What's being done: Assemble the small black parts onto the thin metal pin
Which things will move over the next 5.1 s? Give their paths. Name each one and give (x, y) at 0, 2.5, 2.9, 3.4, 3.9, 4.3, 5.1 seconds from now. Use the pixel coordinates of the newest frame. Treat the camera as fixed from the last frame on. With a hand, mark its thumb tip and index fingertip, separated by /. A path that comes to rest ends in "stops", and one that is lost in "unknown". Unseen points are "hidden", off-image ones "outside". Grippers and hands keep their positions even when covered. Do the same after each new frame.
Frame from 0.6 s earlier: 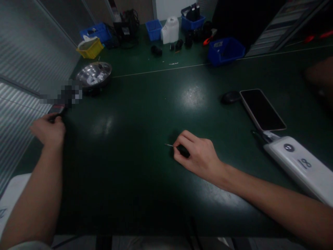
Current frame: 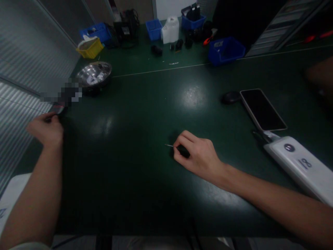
small black plastic housing: hidden (68, 113) (90, 108) (158, 148) (162, 148) (158, 148) (157, 147)

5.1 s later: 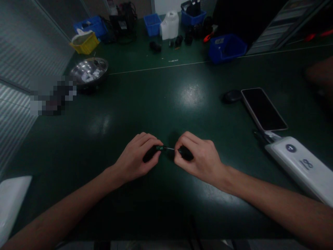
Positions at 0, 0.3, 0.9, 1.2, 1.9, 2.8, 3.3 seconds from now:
small black plastic housing: (156, 149) (157, 149) (158, 149) (157, 149) (161, 153) (163, 152) (168, 148)
tiny green circuit board: (160, 148) (161, 149) (162, 149) (162, 149) hidden (168, 150) hidden
left hand: (158, 153)/(163, 147) (159, 153)/(164, 148) (159, 152)/(165, 147) (159, 153)/(166, 147) (161, 155)/(168, 149) (160, 158)/(169, 147) (164, 156)/(172, 149)

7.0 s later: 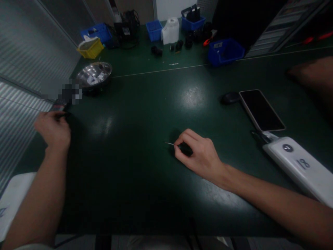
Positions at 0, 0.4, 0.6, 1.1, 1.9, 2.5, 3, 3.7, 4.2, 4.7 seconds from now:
small black plastic housing: (62, 115) (61, 115) (62, 114) (158, 136) (166, 143) (166, 143) (166, 143) (161, 127) (155, 118) (57, 124)
tiny green circuit board: hidden hidden hidden (156, 133) (168, 110) (169, 113) (167, 116) (168, 118) hidden hidden
left hand: (69, 118)/(70, 116) (70, 117)/(72, 116) (69, 116)/(68, 113) (142, 135)/(148, 128) (156, 124)/(164, 118) (166, 112)/(169, 112) (163, 116)/(165, 116) (163, 130)/(167, 125) (153, 121)/(159, 115) (66, 124)/(65, 122)

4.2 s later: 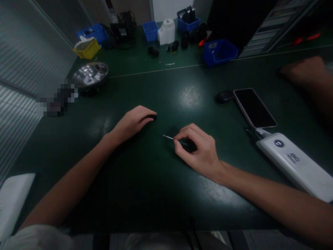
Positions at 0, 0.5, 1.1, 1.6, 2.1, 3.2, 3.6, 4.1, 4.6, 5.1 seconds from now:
small black plastic housing: (152, 117) (53, 125) (50, 126) (51, 126) (50, 127) (153, 142) (153, 142) (152, 143) (152, 143) (154, 145)
left hand: (150, 120)/(156, 114) (62, 124)/(61, 123) (58, 123)/(57, 122) (58, 124)/(58, 125) (62, 124)/(57, 126) (160, 145)/(164, 140) (160, 145)/(164, 140) (160, 146)/(165, 141) (161, 147)/(164, 142) (161, 148)/(166, 144)
right hand: (178, 142)/(177, 141) (177, 142)/(175, 142) (177, 142)/(175, 141) (177, 142)/(175, 142) (176, 143)/(175, 143) (175, 144)/(176, 145) (176, 144)/(177, 145) (176, 145)/(177, 147) (176, 147)/(176, 148) (173, 147)/(173, 148)

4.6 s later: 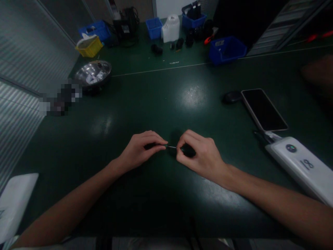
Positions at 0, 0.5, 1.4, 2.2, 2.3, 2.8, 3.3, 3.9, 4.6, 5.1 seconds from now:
small black plastic housing: (156, 145) (157, 147) (165, 148) (168, 146) (156, 138) (52, 126) (52, 128) (53, 128) (51, 129) (98, 117)
left hand: (165, 149)/(168, 144) (165, 151)/(170, 146) (166, 152)/(175, 141) (163, 151)/(171, 146) (152, 142)/(160, 136) (61, 128)/(50, 122) (60, 126)/(58, 124) (61, 126)/(60, 126) (61, 126)/(55, 130) (100, 122)/(95, 118)
right hand: (180, 150)/(180, 151) (178, 150)/(178, 150) (179, 146)/(178, 146) (182, 142)/(183, 142) stops

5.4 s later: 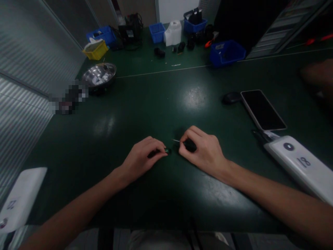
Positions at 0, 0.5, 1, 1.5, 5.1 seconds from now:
small black-handled screwdriver: (186, 144) (182, 150) (181, 151) (179, 153) (183, 144)
small black plastic housing: (160, 151) (158, 148) (158, 149) (165, 152) (62, 130)
left hand: (166, 157)/(166, 156) (162, 153)/(166, 142) (162, 153)/(166, 147) (163, 156)/(170, 150) (68, 131)/(66, 127)
right hand: (183, 143)/(184, 144) (179, 151)/(178, 149) (178, 151)/(177, 149) (176, 154)/(177, 154) (179, 144)/(180, 143)

